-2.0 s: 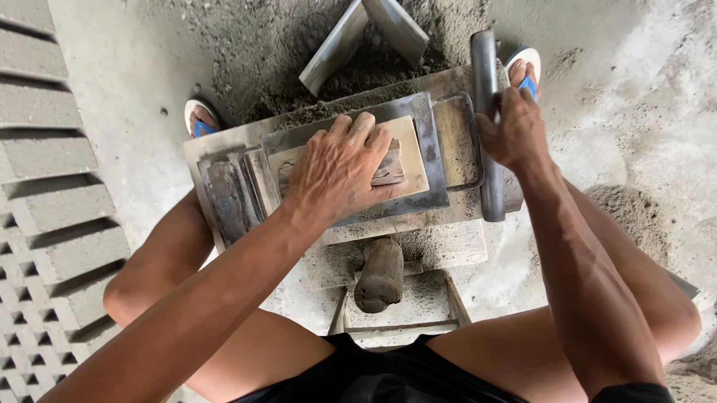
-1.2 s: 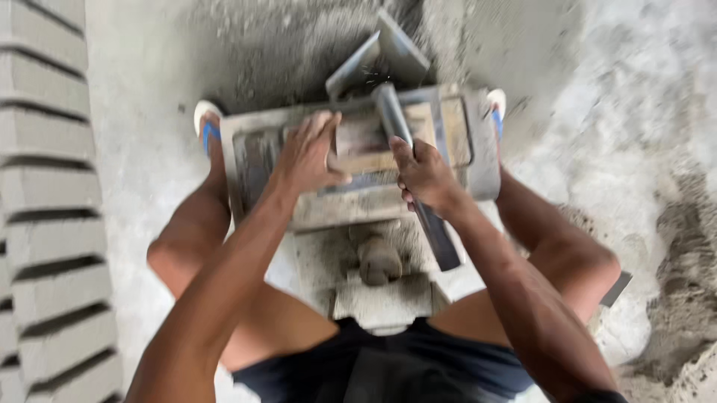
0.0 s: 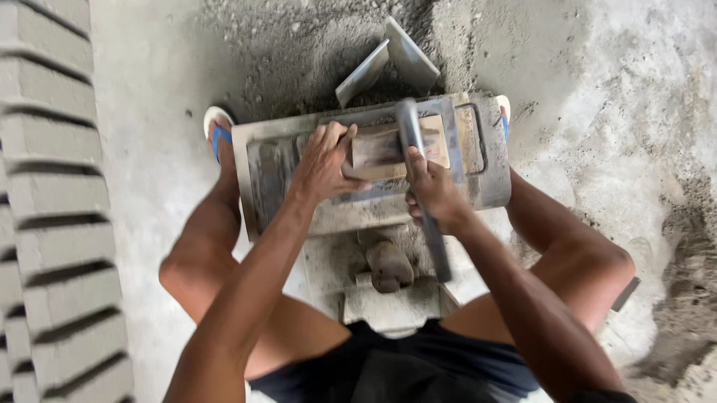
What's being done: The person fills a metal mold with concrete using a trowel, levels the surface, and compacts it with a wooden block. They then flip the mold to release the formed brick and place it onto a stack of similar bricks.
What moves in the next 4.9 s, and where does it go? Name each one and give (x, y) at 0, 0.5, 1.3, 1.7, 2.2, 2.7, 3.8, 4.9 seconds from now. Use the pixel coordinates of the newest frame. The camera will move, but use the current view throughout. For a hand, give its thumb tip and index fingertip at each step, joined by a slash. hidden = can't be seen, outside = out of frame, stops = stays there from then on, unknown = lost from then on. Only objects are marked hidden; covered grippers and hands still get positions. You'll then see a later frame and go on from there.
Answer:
wooden tamper block: (387, 149) (385, 159) (397, 147) (401, 140) (85, 302) (216, 346) hidden hidden
steel pipe: (423, 190) (429, 159) (469, 116) (458, 132) stops
flat rectangular metal trowel: (626, 293) (626, 293) (626, 293) (626, 293) (626, 293) (626, 293) (626, 293) (515, 291)
left hand: (368, 197)/(352, 140) (372, 195)/(350, 137) (419, 175)/(406, 138) (414, 160)/(405, 123) (130, 296)/(98, 281) (236, 311)/(209, 299) (543, 134)/(526, 96) (665, 286)/(634, 270)
right hand: (416, 159)/(405, 190) (417, 174)/(415, 167) (469, 133)/(453, 138) (461, 118)/(442, 151) (95, 296)/(101, 292) (193, 312)/(204, 298) (630, 233)/(634, 200) (520, 287)/(515, 293)

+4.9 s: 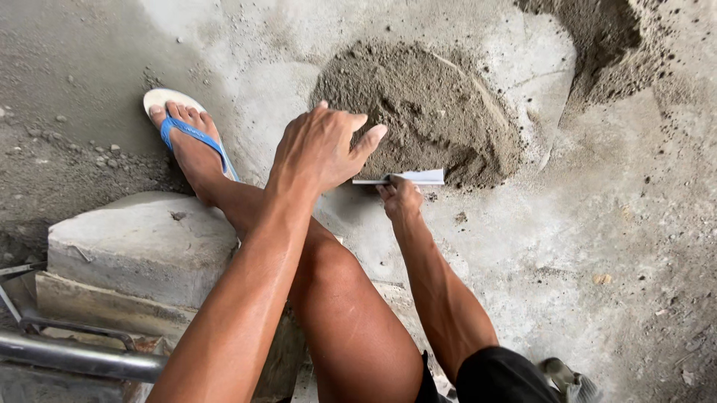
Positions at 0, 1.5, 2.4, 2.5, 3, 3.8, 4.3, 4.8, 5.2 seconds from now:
flat rectangular metal trowel: (399, 178) outside outside outside outside outside outside outside (53, 391)
left hand: (385, 132)/(361, 133) outside outside outside outside outside outside outside outside
right hand: (391, 179)/(400, 182) outside outside outside outside outside outside/(29, 374) outside outside/(77, 384)

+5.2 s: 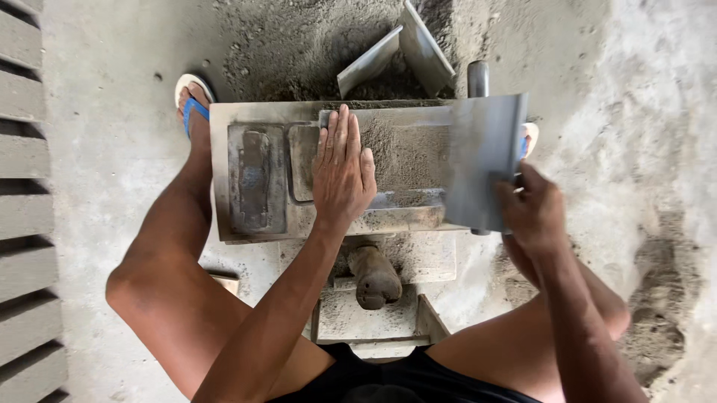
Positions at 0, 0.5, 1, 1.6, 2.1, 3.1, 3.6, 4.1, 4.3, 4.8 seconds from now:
metal press plate with block handle: (257, 179) (257, 179) (257, 179) (257, 179) (257, 179) (272, 177) (257, 175) (312, 140) (317, 142) (428, 157)
flat rectangular metal trowel: (486, 162) (386, 180) outside (616, 289) stops
left hand: (369, 158)/(356, 124) (353, 142)/(383, 106) (641, 226)/(660, 223) (666, 229)/(693, 206) (383, 171)/(394, 87) (268, 156)/(239, 152) (273, 164)/(238, 167) (328, 140)/(288, 122) (333, 150)/(295, 130) (444, 184)/(432, 149)
right hand: (499, 188)/(500, 181) (409, 196)/(390, 192) (708, 315)/outside (667, 263)/(676, 247) (436, 195)/(437, 138) (488, 158)/(486, 155) (488, 166)/(481, 161) (395, 152)/(393, 156) (452, 140)/(453, 145) (513, 182)/(506, 180)

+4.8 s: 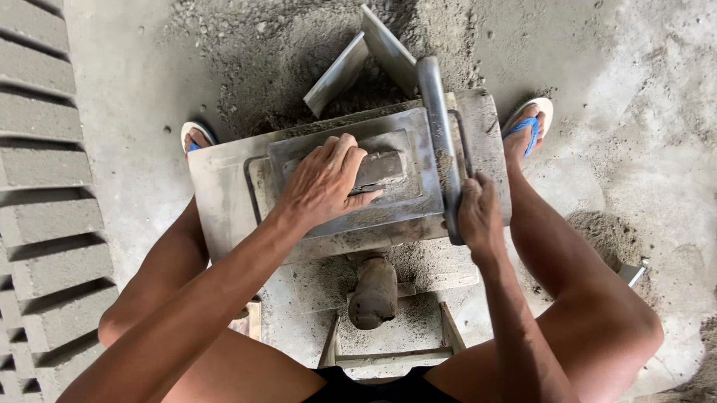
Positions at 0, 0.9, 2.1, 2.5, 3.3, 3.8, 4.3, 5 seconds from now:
steel pipe: (443, 151) (452, 200) (379, 212) (379, 233) (380, 222) (491, 189) (476, 166) (476, 166)
metal brick mold with handles: (356, 174) (356, 174) (356, 174) (356, 174) (356, 174) (356, 174) (356, 193) (334, 111)
metal press plate with block handle: (364, 171) (366, 171) (361, 168) (355, 177) (361, 170) (359, 174) (360, 196) (338, 116)
left hand: (379, 199)/(360, 164) (393, 198)/(382, 147) (354, 217)/(321, 152) (346, 220)/(317, 160) (343, 222)/(312, 159) (252, 155)/(249, 166) (258, 165)/(267, 181) (233, 114)/(248, 138)
right hand: (467, 182)/(470, 178) (483, 190)/(486, 177) (349, 209)/(378, 200) (348, 200)/(366, 231) (361, 203)/(363, 228) (483, 167)/(478, 185) (474, 157)/(483, 157) (430, 50)/(419, 62)

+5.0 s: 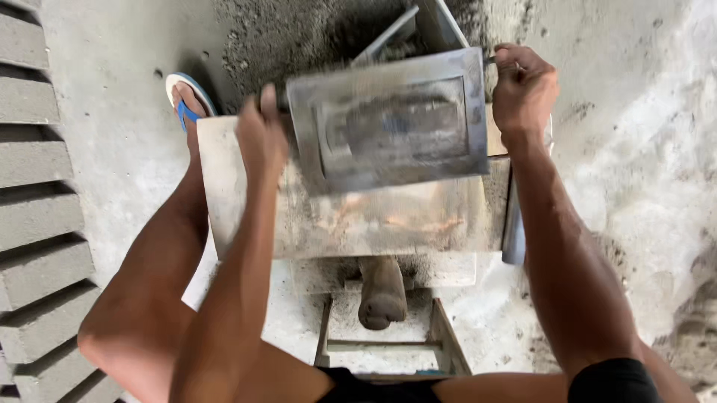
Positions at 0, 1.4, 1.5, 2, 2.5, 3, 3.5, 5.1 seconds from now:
metal brick mold with handles: (389, 121) (390, 280) (390, 280) (390, 280) (390, 280) (390, 280) (390, 280) hidden
metal press plate with block handle: (392, 127) (397, 345) (397, 345) (401, 337) (305, 237) (247, 197) (252, 193) (252, 193)
left hand: (272, 104)/(278, 129) (320, 281)/(317, 301) (356, 318)/(351, 316) (420, 393)/(417, 346) (325, 266)/(292, 244) (266, 201)/(228, 198) (317, 315)/(334, 295) unknown
right hand: (505, 69)/(491, 81) (498, 297)/(487, 286) (509, 343)/(494, 323) outside/(468, 387) (332, 271)/(320, 240) (268, 209)/(256, 188) (484, 291)/(459, 285) unknown

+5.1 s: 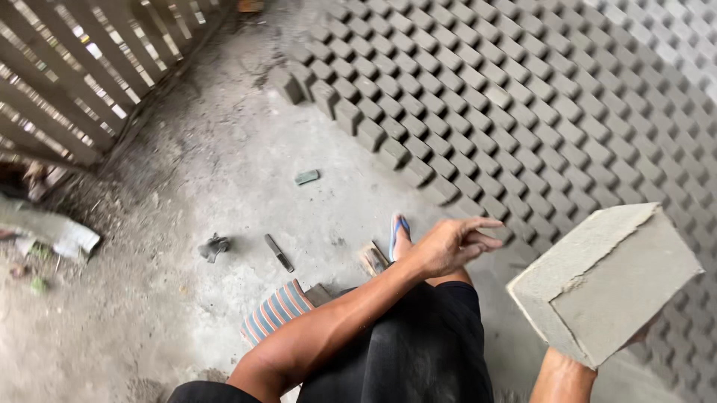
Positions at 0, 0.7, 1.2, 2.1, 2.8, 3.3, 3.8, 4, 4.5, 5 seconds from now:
fresh concrete brick: (605, 280) (341, 57) outside (310, 125) (313, 135) (308, 114) hidden hidden hidden hidden
black rectangular base plate: (549, 327) hidden hidden (298, 133) (302, 142) (289, 132) (258, 127) (296, 160) (316, 324) outside
left hand: (480, 254)/(501, 234) (285, 15)/(309, 1) outside (302, 118)/(308, 118) (305, 116)/(308, 123) (288, 113)/(292, 124) (245, 107)/(250, 104) (275, 123)/(281, 125) (337, 294)/(347, 283) outside
right hand: (635, 322)/(612, 271) (404, 61)/(395, 36) (268, 7)/outside (319, 125)/(322, 123) (327, 143)/(324, 143) (303, 132)/(302, 140) (270, 130)/(276, 141) (285, 170)/(301, 193) (293, 357)/(304, 368) outside

